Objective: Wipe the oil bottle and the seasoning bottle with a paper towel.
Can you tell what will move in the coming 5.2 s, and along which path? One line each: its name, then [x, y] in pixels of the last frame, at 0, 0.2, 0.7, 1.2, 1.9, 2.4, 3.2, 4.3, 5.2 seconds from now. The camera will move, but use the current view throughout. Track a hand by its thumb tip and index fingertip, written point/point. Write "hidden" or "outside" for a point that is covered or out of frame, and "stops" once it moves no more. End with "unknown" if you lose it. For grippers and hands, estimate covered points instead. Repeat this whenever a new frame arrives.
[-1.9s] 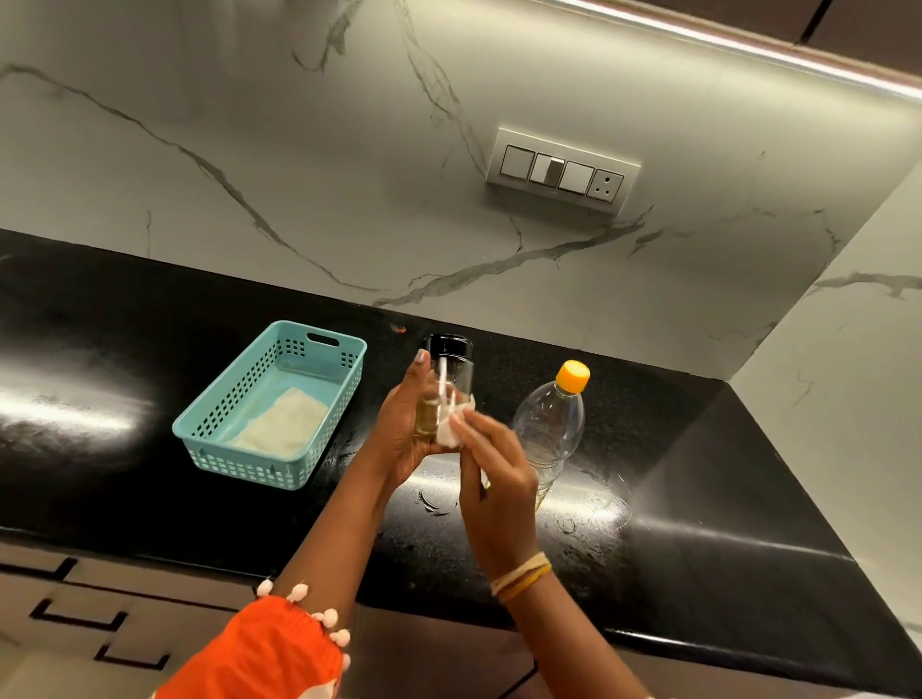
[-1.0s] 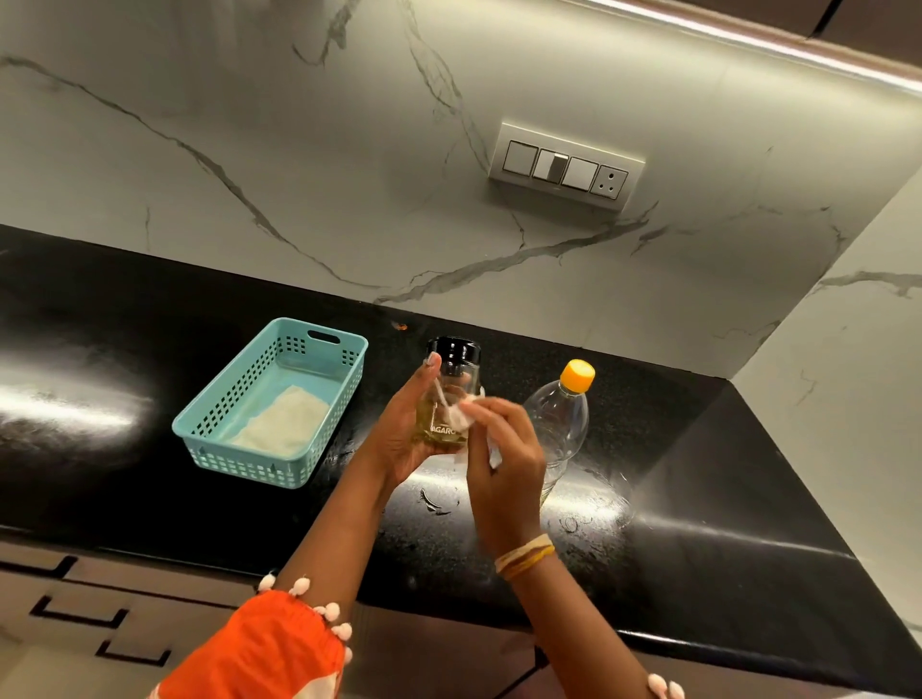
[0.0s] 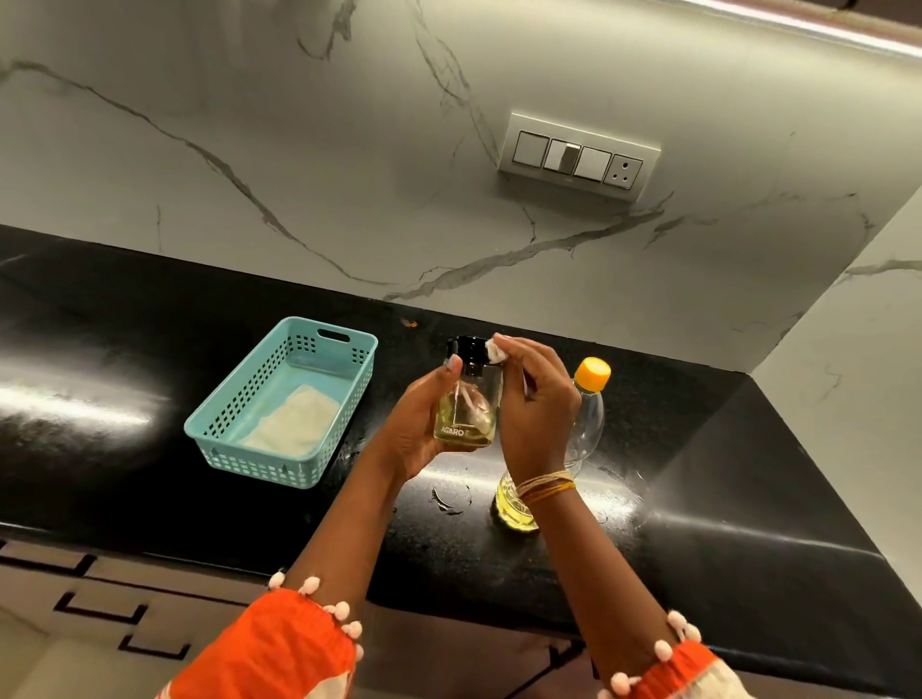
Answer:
small glass seasoning bottle with black cap: [468, 391] [466, 388] [467, 394] [469, 398] [469, 397] [465, 398] [465, 396] [458, 394] [467, 422]
crumpled white paper towel: [496, 352] [475, 395] [489, 356] [487, 400] [492, 429] [507, 371] [506, 350] [467, 473] [475, 487]
left hand: [465, 362]/[484, 380] [452, 357]/[482, 377] [473, 360]/[491, 377] [456, 361]/[498, 380] [465, 370]/[497, 388] [482, 383]/[500, 394] [478, 379]/[489, 387] [491, 406]/[472, 368] [500, 436]/[480, 395]
right hand: [505, 360]/[505, 339] [485, 411]/[481, 389] [498, 364]/[501, 340] [495, 408]/[505, 375] [488, 442]/[490, 415] [511, 386]/[512, 364] [508, 363]/[508, 352] [464, 465]/[454, 443] [465, 466]/[462, 458]

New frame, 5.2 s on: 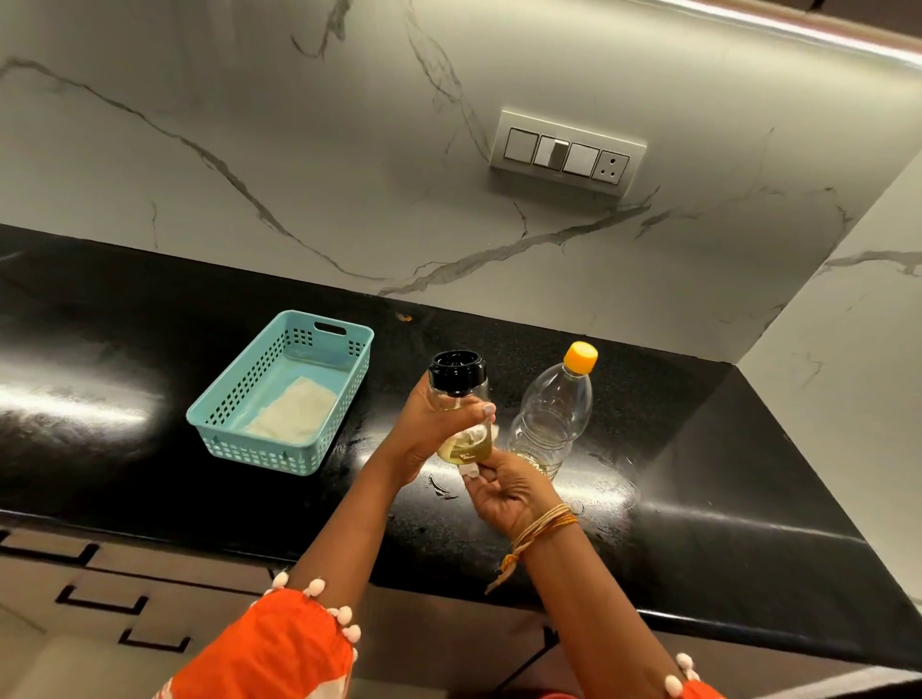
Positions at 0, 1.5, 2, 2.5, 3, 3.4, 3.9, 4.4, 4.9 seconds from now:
small glass seasoning bottle with black cap: [461, 405] [462, 445] [452, 435] [440, 414] [442, 426] [451, 449] [450, 454] stops
crumpled white paper towel: [470, 467] [462, 390] [461, 375] [449, 404] [477, 434] [471, 483] [469, 501] [464, 499] [521, 569]
left hand: [493, 417]/[474, 381] [477, 475]/[485, 431] [472, 460]/[476, 420] [468, 414]/[463, 396] [467, 450]/[453, 406] [471, 476]/[453, 426] [471, 481]/[458, 435] [462, 489]/[432, 436] [523, 570]/[514, 556]
right hand: [460, 447]/[456, 440] [475, 384]/[450, 392] [485, 381]/[464, 383] [456, 397]/[460, 391] [490, 430]/[491, 424] [485, 475]/[483, 474] [483, 490]/[481, 487] [476, 491]/[479, 481] [517, 551]/[525, 559]

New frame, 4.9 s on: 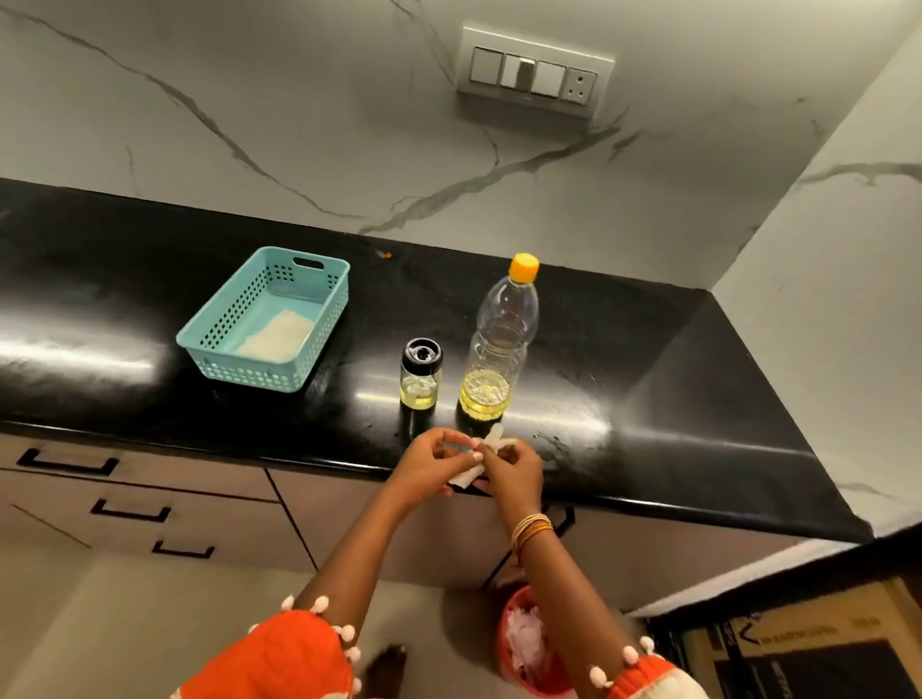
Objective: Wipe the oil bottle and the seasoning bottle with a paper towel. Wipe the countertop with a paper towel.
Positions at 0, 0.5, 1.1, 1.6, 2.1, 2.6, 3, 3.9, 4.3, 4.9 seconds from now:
small glass seasoning bottle with black cap: [421, 375] [421, 375] [421, 375] [420, 372] [438, 316] [448, 287] stops
clear plastic oil bottle with yellow cap: [501, 342] [501, 342] [501, 342] [501, 338] [502, 273] [495, 249] stops
crumpled white paper towel: [477, 458] [585, 550] [596, 518] hidden hidden hidden [507, 291] [480, 406] [477, 406] [483, 411]
left hand: [478, 458]/[471, 448] [556, 540]/[561, 539] [537, 465]/[539, 463] [450, 382]/[409, 362] [462, 319]/[438, 302] [468, 291]/[446, 274] [463, 311]/[427, 279] [374, 410]/[376, 397] [372, 417]/[366, 396] [365, 418]/[364, 395]
right hand: [473, 444]/[482, 450] [601, 541]/[590, 544] [598, 504]/[582, 479] [462, 362]/[513, 340] [471, 293]/[507, 282] [470, 268]/[500, 259] [481, 295]/[508, 279] [485, 407]/[492, 409] [483, 410]/[480, 406] [499, 418]/[496, 387]

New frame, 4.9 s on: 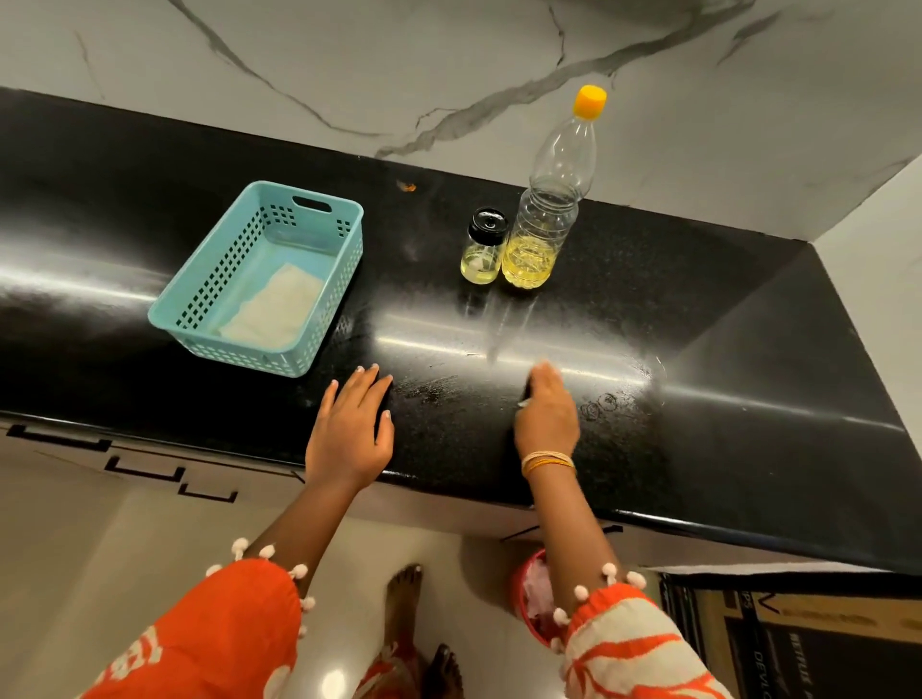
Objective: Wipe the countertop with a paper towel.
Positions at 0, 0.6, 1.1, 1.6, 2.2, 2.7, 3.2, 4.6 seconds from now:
crumpled white paper towel: [524, 402] [431, 388] hidden hidden [347, 403] [612, 474] [524, 537] hidden
left hand: [385, 413]/[384, 379] [382, 412]/[362, 376] [379, 481]/[338, 417] [374, 490]/[339, 422] [370, 523]/[339, 446] [409, 556]/[390, 476] [511, 550]/[515, 518] [547, 600]/[556, 586]
right hand: [544, 414]/[542, 373] [474, 423]/[444, 380] [486, 398]/[485, 372] [512, 423]/[504, 382] [384, 445]/[363, 399] [579, 517]/[596, 472] [535, 558]/[533, 522] [573, 620]/[571, 609]

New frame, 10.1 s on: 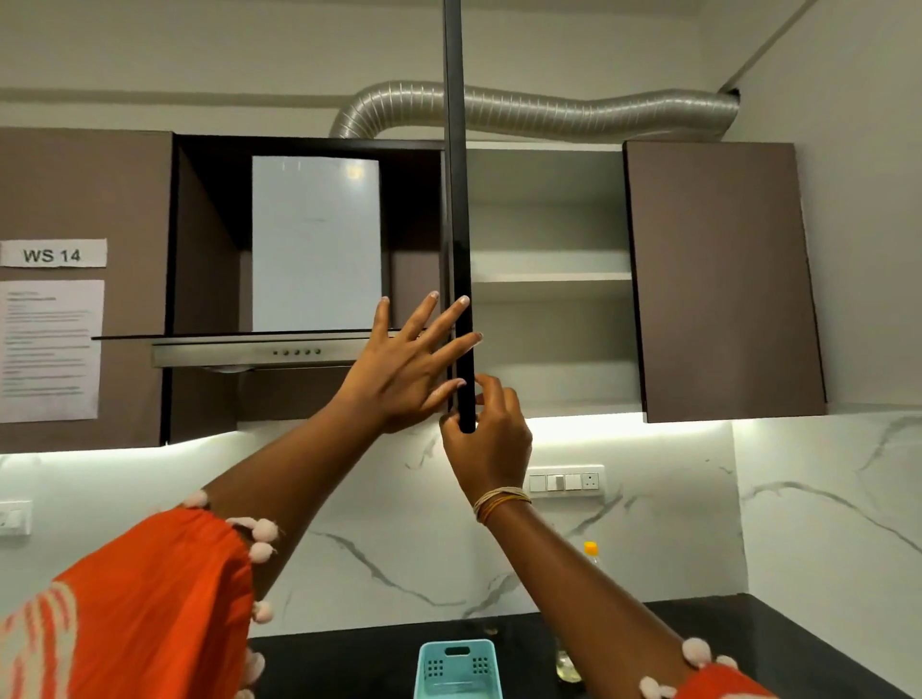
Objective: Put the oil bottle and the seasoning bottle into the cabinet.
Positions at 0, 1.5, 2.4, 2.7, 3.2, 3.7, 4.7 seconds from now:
small glass seasoning bottle with black cap: [570, 646] [570, 646] [570, 646] [569, 645] [570, 643] [559, 584] [561, 434]
clear plastic oil bottle with yellow cap: [579, 615] [579, 615] [579, 615] [587, 620] [586, 621] [580, 551] [587, 386]
brown ribbed cabinet door: [458, 216] [419, 368] stops
left hand: [466, 377]/[475, 325] [595, 482]/[578, 451] [581, 639]/[546, 614] [584, 652]/[559, 639] [587, 645]/[566, 639] [574, 585]/[553, 575] [577, 427]/[562, 423]
right hand: [449, 411]/[470, 381] [608, 494]/[607, 456] [599, 636]/[616, 615] [589, 644]/[606, 625] [589, 641]/[597, 625] [586, 578]/[592, 560] [593, 422]/[595, 416]

